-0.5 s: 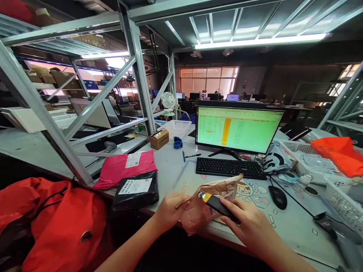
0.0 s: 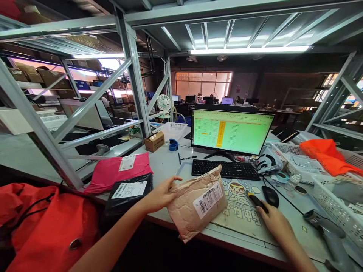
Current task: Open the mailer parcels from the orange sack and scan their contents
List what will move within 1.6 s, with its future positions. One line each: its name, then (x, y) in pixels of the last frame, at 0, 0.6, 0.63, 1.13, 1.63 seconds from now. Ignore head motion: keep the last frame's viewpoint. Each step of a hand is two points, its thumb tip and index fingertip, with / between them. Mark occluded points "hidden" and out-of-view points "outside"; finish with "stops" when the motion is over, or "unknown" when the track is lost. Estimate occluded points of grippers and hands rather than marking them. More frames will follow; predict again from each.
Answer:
tan padded mailer: (197, 202) (199, 214) (199, 214) (203, 216) (195, 199)
black and yellow utility knife: (258, 203) (267, 210) stops
left hand: (179, 194)/(184, 183) (206, 198)/(202, 206) (206, 199)/(201, 207) (211, 200)/(208, 213) (191, 183)/(183, 194)
right hand: (260, 205)/(261, 200) (209, 210)/(204, 196) (209, 210)/(204, 197) (209, 207)/(206, 204) (220, 226)/(222, 233)

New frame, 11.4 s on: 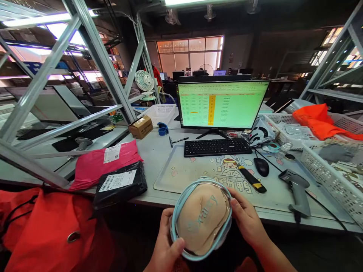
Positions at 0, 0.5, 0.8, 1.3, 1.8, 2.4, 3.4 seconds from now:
round clear pouch with light blue trim and beige pads: (201, 218) (216, 229) (215, 228) (214, 225) (203, 210) (211, 209) (219, 204)
right hand: (229, 200)/(220, 189) (244, 218)/(231, 199) (240, 218)/(228, 199) (239, 220)/(228, 202) (226, 201)/(220, 195) (227, 201)/(227, 204) (233, 202)/(233, 210)

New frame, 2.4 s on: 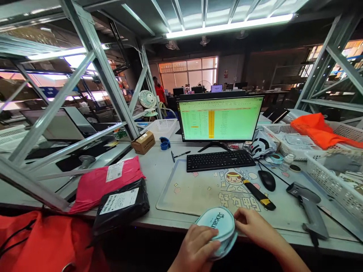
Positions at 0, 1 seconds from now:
round clear pouch with light blue trim and beige pads: (217, 230) (226, 224)
left hand: (212, 254)/(222, 245) (206, 230)/(218, 220)
right hand: (234, 221)/(234, 223) (240, 222)/(241, 231)

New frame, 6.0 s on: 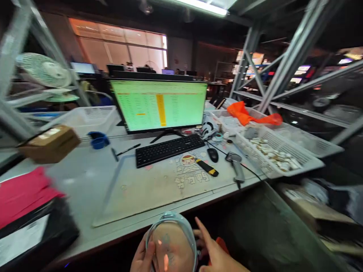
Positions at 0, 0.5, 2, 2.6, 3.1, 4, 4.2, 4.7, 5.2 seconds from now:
left hand: (153, 237)/(158, 227) (175, 201)/(179, 195) (160, 163)/(154, 156) stops
right hand: outside/(190, 222) (321, 237)/(334, 212) (210, 156)/(210, 151) stops

